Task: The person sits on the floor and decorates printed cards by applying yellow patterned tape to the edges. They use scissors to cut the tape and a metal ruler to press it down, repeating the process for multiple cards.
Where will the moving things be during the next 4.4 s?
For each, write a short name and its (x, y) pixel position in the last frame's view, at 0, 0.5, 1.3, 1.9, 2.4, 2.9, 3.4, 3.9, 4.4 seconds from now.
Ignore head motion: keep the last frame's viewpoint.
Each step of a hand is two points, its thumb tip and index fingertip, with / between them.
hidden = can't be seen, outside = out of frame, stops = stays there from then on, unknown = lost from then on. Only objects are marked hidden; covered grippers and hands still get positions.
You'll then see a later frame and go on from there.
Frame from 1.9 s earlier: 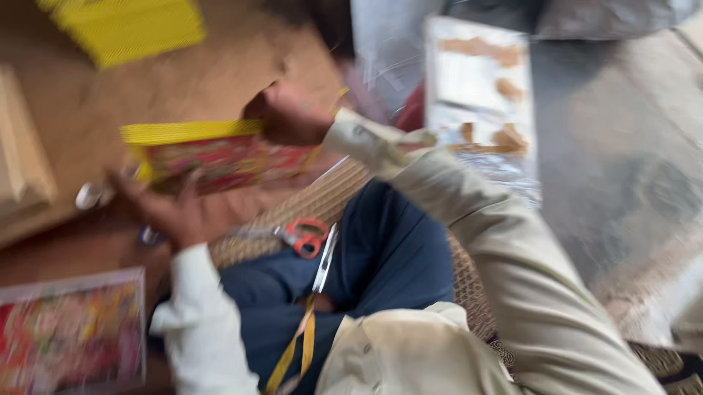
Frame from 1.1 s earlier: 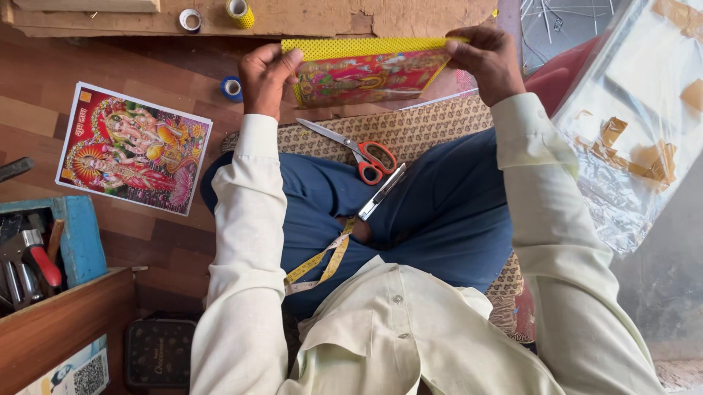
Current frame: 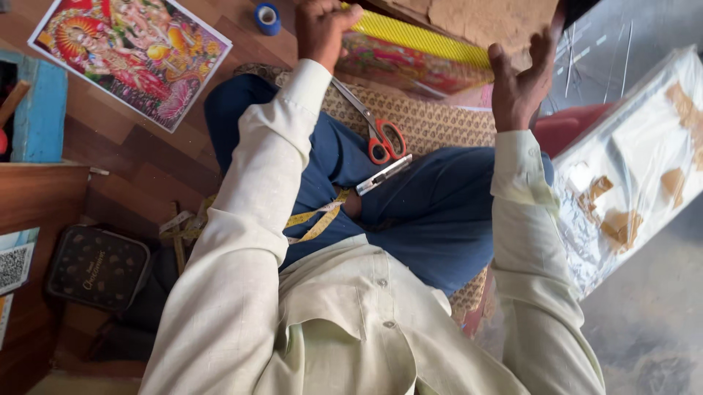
red deity card with yellow taped border: (415, 57) (405, 57) (417, 70) (412, 65) (416, 62) (456, 16) (415, 64) (416, 76) outside
left hand: (356, 7)/(353, 17) (356, 9)/(352, 22) (412, 58)/(421, 45) (390, 38)/(399, 34) (364, 24)/outside outside outside outside outside
right hand: (492, 48)/(534, 28) (434, 37)/(444, 39) (429, 36)/(433, 36) (448, 66)/(441, 48) (476, 57)/(491, 48) (582, 10)/outside (498, 97)/(503, 82) (492, 99)/(485, 100) (485, 84)/(479, 64)

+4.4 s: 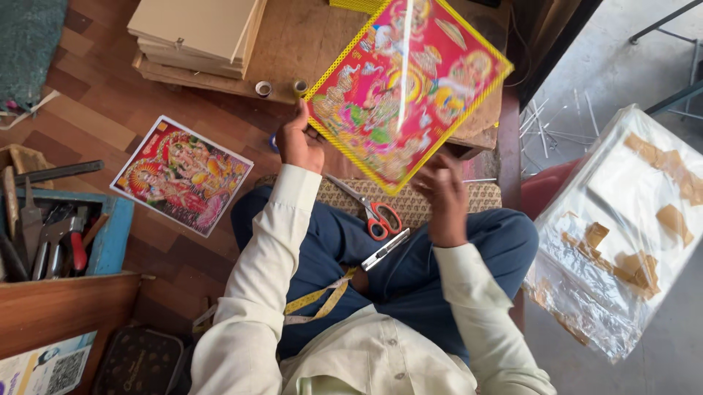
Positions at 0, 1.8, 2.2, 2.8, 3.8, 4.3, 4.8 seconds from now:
plain brown backing board: (198, 22) (198, 22) (202, 47) (192, 20) (432, 91) (389, 95) (381, 98)
left hand: (300, 100)/(310, 95) outside (235, 65)/(199, 59) (209, 57)/(204, 62) (319, 138)/(324, 134) (347, 143)/(350, 142) (343, 137)/(323, 126)
right hand: (449, 167)/(444, 152) (417, 17)/outside (404, 179)/(407, 164) (403, 161)/(408, 151) (464, 124)/(462, 114) (391, 159)/(404, 132) (417, 154)/(432, 135)

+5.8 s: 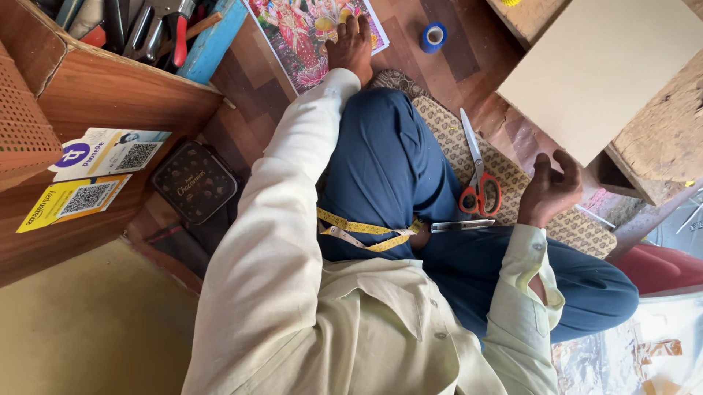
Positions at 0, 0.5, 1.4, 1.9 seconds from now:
white-bordered deity print: (308, 27) (308, 27) (301, 2) (303, 13)
left hand: (361, 59)/(361, 7) (369, 38)/(392, 13) (353, 50)/(386, 25) (382, 63)/(369, 7)
right hand: (542, 158)/(555, 154) (535, 157)/(544, 151) (530, 157)/(536, 152) (528, 156)/(534, 152)

